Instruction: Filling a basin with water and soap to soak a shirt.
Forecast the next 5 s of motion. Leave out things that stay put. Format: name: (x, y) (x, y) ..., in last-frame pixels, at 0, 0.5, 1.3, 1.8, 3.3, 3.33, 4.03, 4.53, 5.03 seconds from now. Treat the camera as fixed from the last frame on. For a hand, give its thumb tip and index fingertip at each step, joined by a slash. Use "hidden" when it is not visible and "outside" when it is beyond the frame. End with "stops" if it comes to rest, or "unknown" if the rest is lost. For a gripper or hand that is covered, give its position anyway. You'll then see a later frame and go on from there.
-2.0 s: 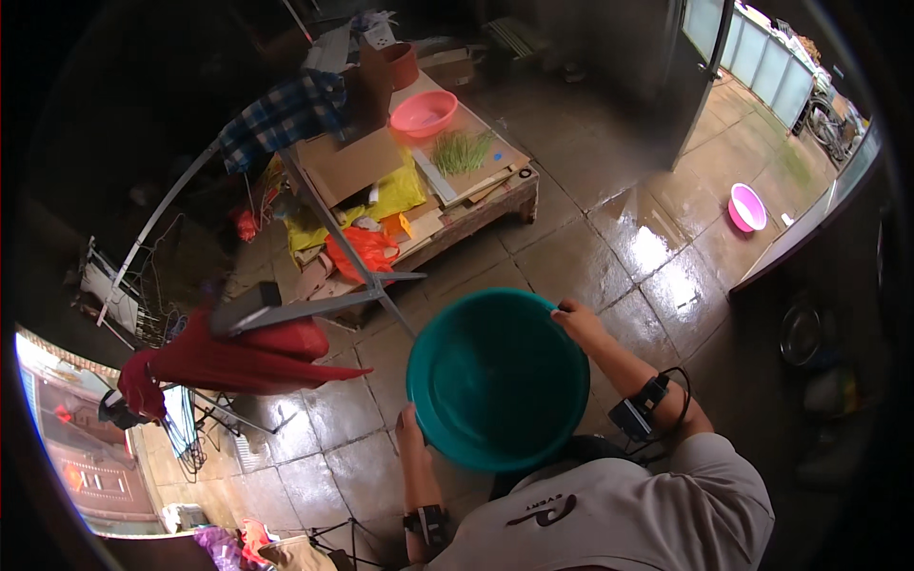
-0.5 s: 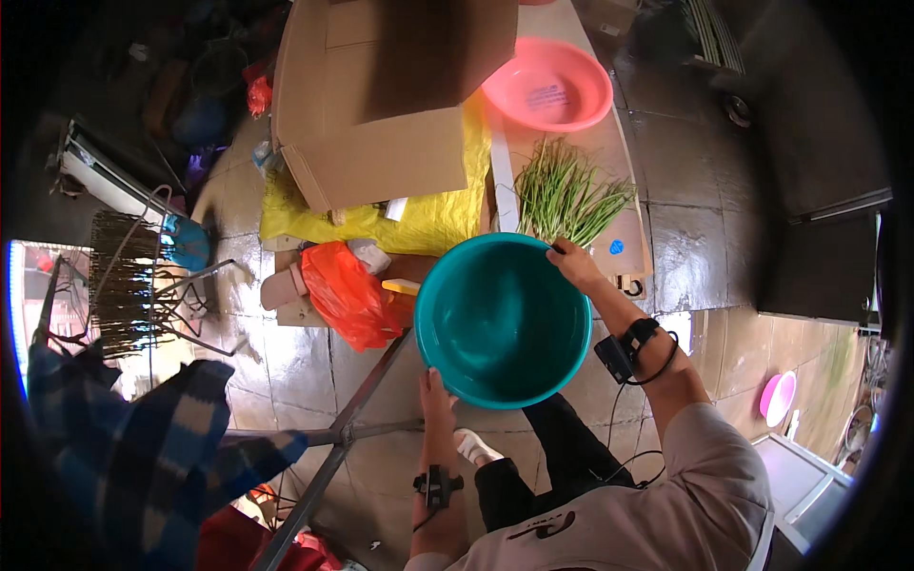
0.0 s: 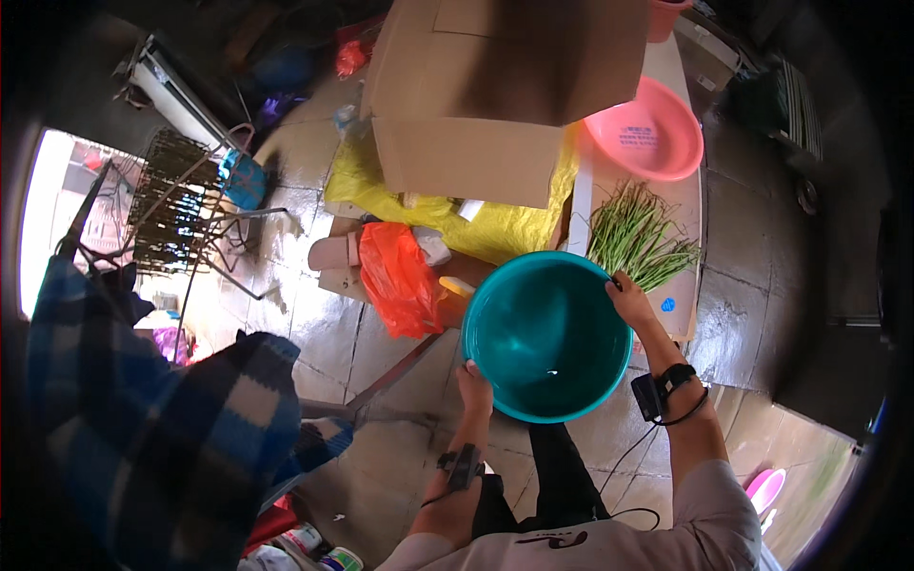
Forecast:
teal plastic basin: (547, 337) (547, 333) (542, 330) (543, 335) (435, 516) (430, 521) outside (285, 554) (219, 516)
blue plaid shirt: (171, 428) (166, 417) (507, 360) (518, 346) stops
left hand: (470, 358)/(473, 365) (467, 356)/(472, 364) (503, 371)/(487, 366) (461, 353)/(462, 360) (375, 536)/(386, 529) (370, 542)/(381, 534) outside outside (223, 551)/(228, 543)
right hand: (607, 285)/(613, 279) (335, 511)/(280, 430) (575, 339)/(575, 319) (614, 307)/(625, 294) (485, 483)/(497, 470) (476, 489)/(488, 475) (339, 542)/(343, 536) (261, 515)/(275, 515) (196, 474)/(209, 473)

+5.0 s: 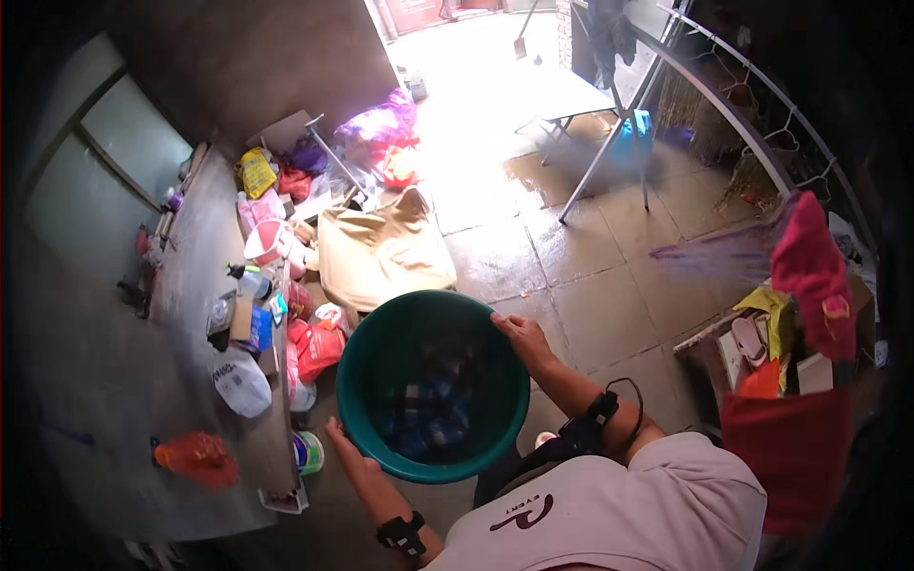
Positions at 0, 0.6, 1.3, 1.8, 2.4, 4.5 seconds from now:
teal plastic basin: (433, 387) (411, 214) (411, 118) (420, 64) (431, 37) outside
left hand: (329, 415)/(349, 410) (323, 232)/(337, 234) (345, 132)/(354, 133) (372, 68)/(380, 72) (393, 37)/(398, 40) outside
right hand: (498, 314)/(496, 328) (468, 173)/(471, 193) (450, 90)/(453, 105) (450, 49)/(454, 58) (460, 28)/(459, 35) outside

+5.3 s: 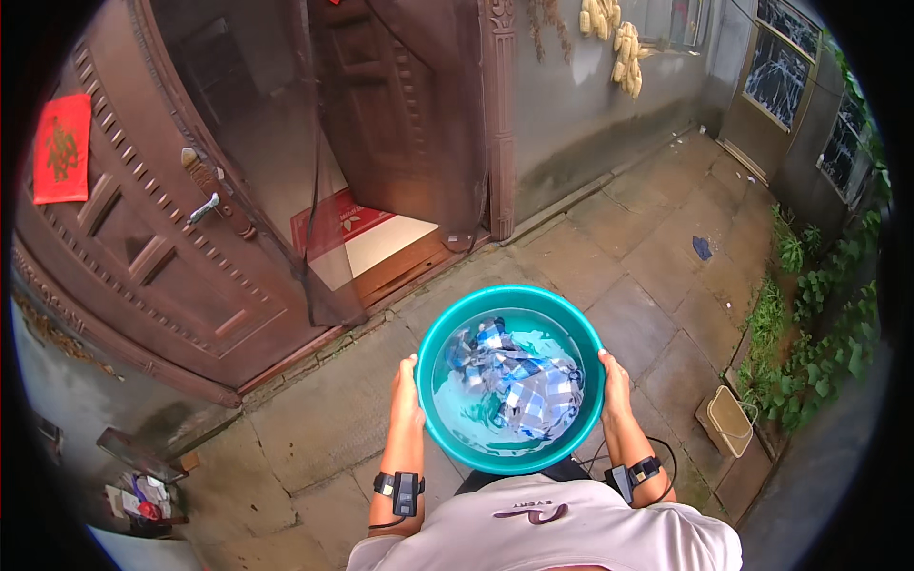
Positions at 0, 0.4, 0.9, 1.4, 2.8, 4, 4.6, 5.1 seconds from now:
teal plastic basin: (510, 378) (447, 270) (400, 198) (364, 164) (261, 158) (213, 193) (234, 175) (239, 172)
left hand: (410, 357)/(426, 360) (367, 272)/(382, 277) (340, 208)/(350, 213) (297, 179)/(316, 198) (229, 194)/(241, 192) (205, 219)/(207, 219) (210, 201)/(217, 206) (214, 202)/(218, 205)
right hand: (604, 352)/(592, 360) (522, 238)/(515, 248) (458, 167)/(454, 176) (406, 133)/(406, 141) (272, 133)/(273, 139) (216, 172)/(221, 176) (242, 151)/(248, 159) (248, 143)/(253, 151)

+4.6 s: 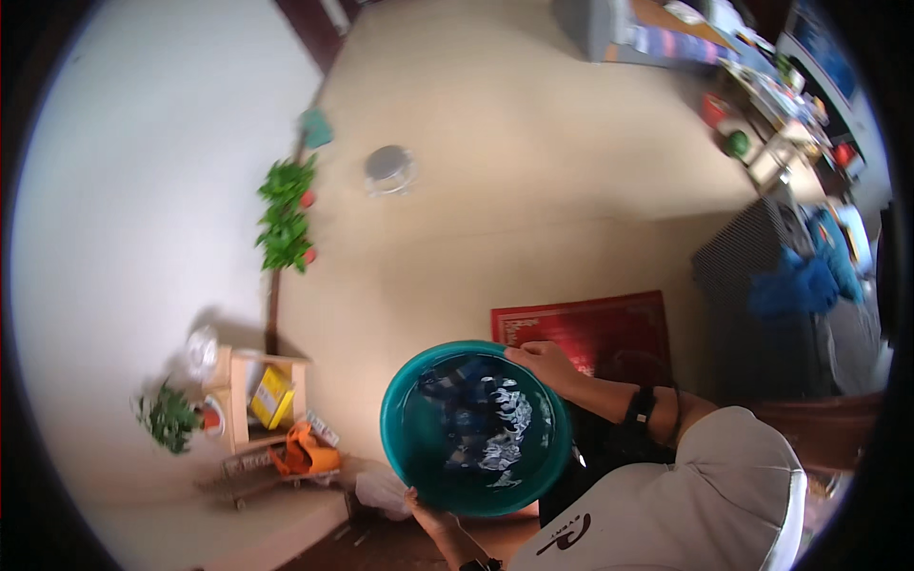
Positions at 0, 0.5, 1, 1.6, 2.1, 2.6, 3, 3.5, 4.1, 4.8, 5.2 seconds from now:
teal plastic basin: (476, 428) (486, 416) (466, 402) (453, 419) (407, 403) (370, 355) (379, 346) (395, 340) stops
left hand: (411, 489)/(419, 474) (414, 468)/(419, 461) (391, 446)/(396, 439) (374, 461)/(387, 454) (358, 458)/(366, 450) (355, 412)/(356, 412) (374, 393)/(373, 391) (393, 380)/(392, 382) (399, 377)/(398, 379) (403, 442)/(400, 445) (361, 367)/(366, 371)
right hand: (510, 353)/(515, 361) (536, 339)/(538, 354) (526, 332)/(526, 345) (505, 353)/(500, 359) (426, 327)/(437, 341) (378, 287)/(399, 298) (385, 292)/(404, 295) (398, 299)/(414, 297) (415, 303)/(418, 294) (476, 222)/(490, 196) (590, 194)/(606, 189)

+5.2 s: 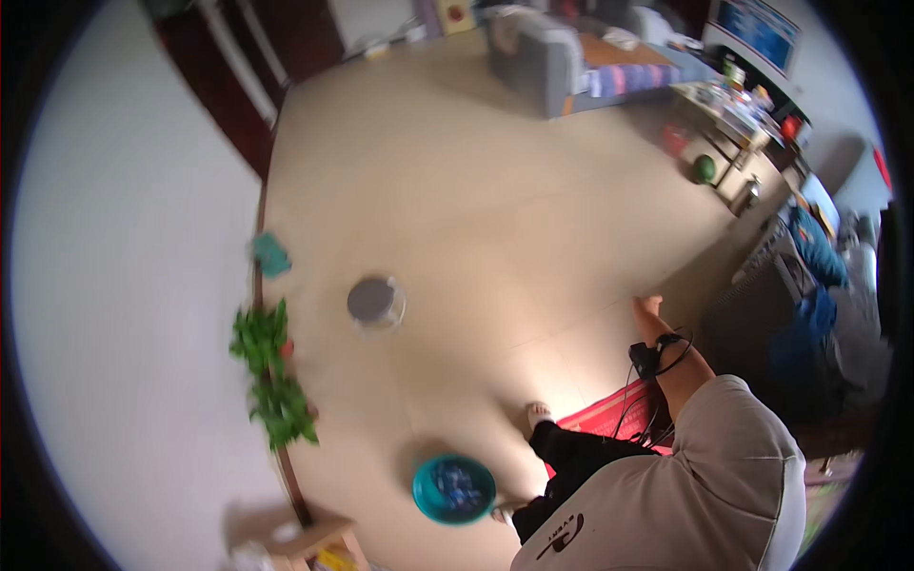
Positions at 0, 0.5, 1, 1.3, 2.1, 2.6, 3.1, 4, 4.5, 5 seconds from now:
white, yellow and blue printed box: (743, 126) (743, 126) (743, 126) (743, 126) (743, 126) (743, 126) (743, 126) (733, 133) (738, 134) (735, 102)
left hand: (448, 537)/(450, 535) (434, 344)/(433, 347) (449, 228)/(447, 239) (508, 161)/(504, 167) (619, 96)/(614, 102) (691, 96)/(688, 101) (709, 99)/(703, 104) (709, 117)/(709, 126) (715, 121)/(719, 129) (716, 91)/(720, 99)
right hand: (631, 308)/(643, 297) (712, 308)/(712, 307) (778, 361)/(777, 365) (802, 357)/(798, 362) (794, 190)/(790, 193) (800, 185)/(794, 189) (780, 151)/(774, 154) (754, 154)/(748, 158) (754, 151)/(748, 153) (745, 105)/(740, 110)

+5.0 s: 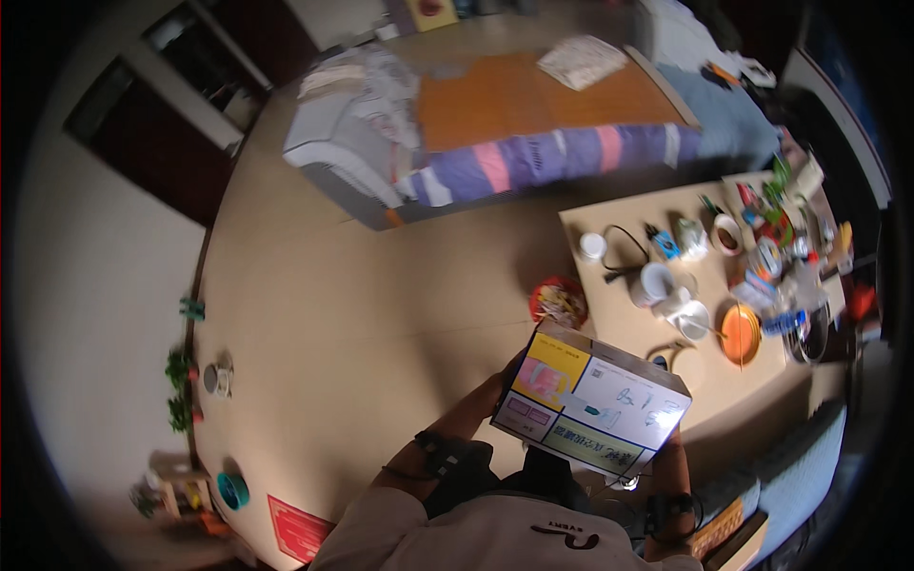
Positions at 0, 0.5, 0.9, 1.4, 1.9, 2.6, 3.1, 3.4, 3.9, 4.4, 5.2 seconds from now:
white, yellow and blue printed box: (591, 404) (346, 374) (222, 359) (173, 373) (148, 392) (134, 386) (141, 376) (156, 362) (169, 354) (169, 353) (156, 368)
left hand: (531, 359)/(555, 369) (257, 376)/(287, 360) (189, 400)/(206, 381) (171, 413)/(179, 410) (156, 435)/(165, 426) (133, 421)/(142, 415) (140, 404)/(147, 400) (154, 386)/(164, 387) (166, 379)/(175, 380) (166, 379)/(173, 379) (157, 396)/(165, 393)
right hand: (679, 388)/(659, 386) (440, 302)/(436, 312) (248, 276)/(262, 292) (174, 300)/(186, 315) (139, 337)/(152, 347) (132, 344)/(140, 353) (140, 347)/(148, 355) (152, 339)/(159, 345) (169, 327)/(175, 334) (169, 326)/(174, 334) unknown

